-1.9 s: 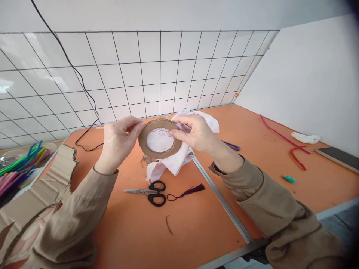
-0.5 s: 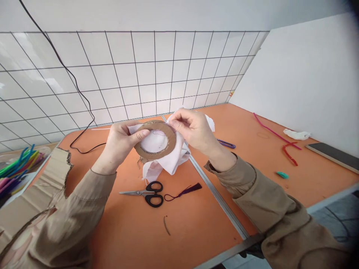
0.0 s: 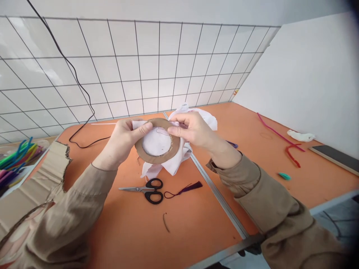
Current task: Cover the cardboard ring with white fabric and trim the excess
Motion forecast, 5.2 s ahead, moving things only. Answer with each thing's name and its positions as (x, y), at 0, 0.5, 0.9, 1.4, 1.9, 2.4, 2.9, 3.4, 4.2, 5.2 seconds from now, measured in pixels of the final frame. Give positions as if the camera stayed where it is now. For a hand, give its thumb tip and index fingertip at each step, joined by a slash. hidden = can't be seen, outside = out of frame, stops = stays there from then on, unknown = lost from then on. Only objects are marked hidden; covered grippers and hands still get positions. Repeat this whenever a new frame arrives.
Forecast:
cardboard ring: (157, 141) (163, 133) (162, 135) (155, 155) (156, 150) (158, 146) (159, 153) (154, 147) (153, 143) (156, 142)
white fabric: (171, 158) (174, 156) (174, 158) (173, 166) (171, 165) (174, 164) (175, 171) (176, 161) (176, 156) (176, 157)
right hand: (165, 130)/(176, 134) (169, 122)/(172, 128) (168, 124)/(172, 130) (160, 144)/(161, 144) (161, 145)/(163, 143) (164, 132)/(181, 135) (163, 137)/(177, 141) (164, 136)/(161, 134) (164, 135)/(171, 139) (167, 137)/(171, 137)

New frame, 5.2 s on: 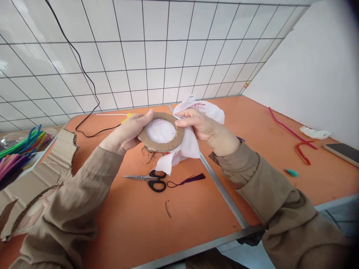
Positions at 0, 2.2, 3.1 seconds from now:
cardboard ring: (161, 132) (157, 141) (151, 134)
left hand: (160, 109)/(165, 122) (165, 127)/(167, 131) (156, 120)/(159, 125)
right hand: (172, 126)/(177, 126) (172, 135)/(180, 134) (201, 187)/(205, 194)

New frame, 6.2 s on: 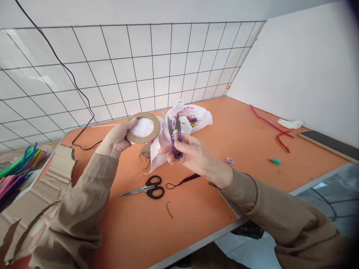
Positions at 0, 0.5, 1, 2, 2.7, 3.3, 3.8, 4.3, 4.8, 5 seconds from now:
white fabric: (162, 142) (168, 138) (172, 138) (175, 134) (176, 133) (175, 132) (176, 132) (175, 133) (171, 135) (171, 135)
purple thread snips: (175, 137) (168, 158) (163, 157) (165, 150) (167, 150) (167, 150) (167, 151) (167, 149) (162, 158) (164, 158)
right hand: (172, 141)/(174, 144) (169, 154)/(162, 161) (165, 146)/(157, 155) (166, 135)/(161, 148) (168, 134)/(164, 150) (167, 136)/(163, 149) (167, 136)/(165, 151) (166, 136)/(164, 150) (156, 149)/(159, 159) (160, 148)/(159, 158)

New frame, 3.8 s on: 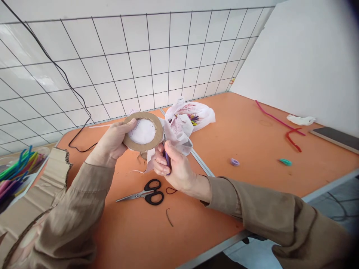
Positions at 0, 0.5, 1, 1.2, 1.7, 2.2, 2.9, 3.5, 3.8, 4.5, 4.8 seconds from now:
white fabric: (176, 133) (175, 134) (170, 136) (171, 136) (171, 135) (171, 137) (170, 139) stops
purple thread snips: (166, 155) (166, 153) (161, 163) (162, 163) (163, 163) (158, 169) (153, 173) (155, 172) (154, 172) (153, 172) (152, 176)
left hand: (141, 118)/(140, 123) (139, 118)/(140, 122) (134, 114)/(135, 118) (133, 114)/(135, 118) (133, 114)/(135, 118) (135, 115)/(137, 119) (136, 116)/(140, 120) stops
right hand: (166, 138)/(164, 154) (165, 138)/(163, 154) (153, 153)/(158, 164) (158, 151)/(157, 162) (164, 147)/(152, 168) (159, 154)/(149, 183) (153, 155)/(142, 184) (153, 156)/(147, 184) (154, 159)/(150, 176) (151, 159)/(144, 182) (150, 162)/(142, 192)

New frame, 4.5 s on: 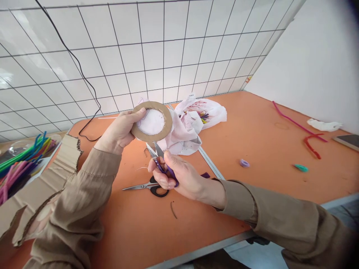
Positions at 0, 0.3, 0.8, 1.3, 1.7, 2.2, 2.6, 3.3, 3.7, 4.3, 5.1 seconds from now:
white fabric: (179, 134) (180, 134) (180, 134) (183, 132) (187, 130) stops
purple thread snips: (162, 164) (159, 168) (162, 165) (179, 153) (180, 149) (180, 149) (180, 149) (179, 146) stops
left hand: (148, 108)/(151, 113) (147, 108)/(152, 113) (149, 108)/(151, 114) (147, 107)/(147, 112) (152, 109)/(152, 115) stops
right hand: (161, 151)/(152, 173) (160, 153)/(150, 182) (162, 156)/(156, 175) (177, 139)/(167, 153) (177, 133)/(170, 148) (178, 131)/(175, 147) (179, 129)/(172, 148) (180, 130)/(173, 148) (178, 131)/(172, 147) (178, 130)/(173, 149) (180, 129)/(170, 150)

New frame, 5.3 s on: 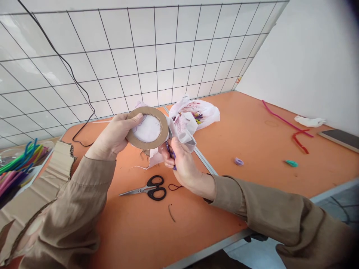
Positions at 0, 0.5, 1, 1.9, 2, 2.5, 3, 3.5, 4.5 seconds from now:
cardboard ring: (147, 128) (147, 128) (147, 129) (144, 126) (144, 126) (144, 126) (143, 125) (144, 126) (140, 124)
white fabric: (181, 132) (181, 132) (180, 132) (178, 132) (177, 133) (172, 137) (173, 137) (172, 139) (174, 133)
purple thread snips: (171, 150) (172, 150) (173, 151) (170, 155) (169, 158) (203, 140) (212, 140) (222, 143) (222, 143)
black-handled scissors: (146, 189) (146, 189) (146, 189) (146, 189) (146, 189) (146, 189) (146, 189) (141, 194) (151, 157)
left hand: (149, 112)/(148, 118) (149, 113)/(148, 120) (149, 114)/(148, 121) (143, 111)/(145, 118) (142, 111)/(144, 117) (141, 111)/(143, 117) (142, 110)/(143, 116) (142, 111)/(144, 119) (137, 111)/(140, 115)
right hand: (173, 132)/(168, 152) (170, 132)/(168, 150) (171, 133)/(173, 151) (170, 138)/(161, 152) (167, 143)/(160, 157) (200, 142)/(204, 144) (208, 140)/(215, 147) (155, 185)/(153, 191) (152, 179)/(143, 161)

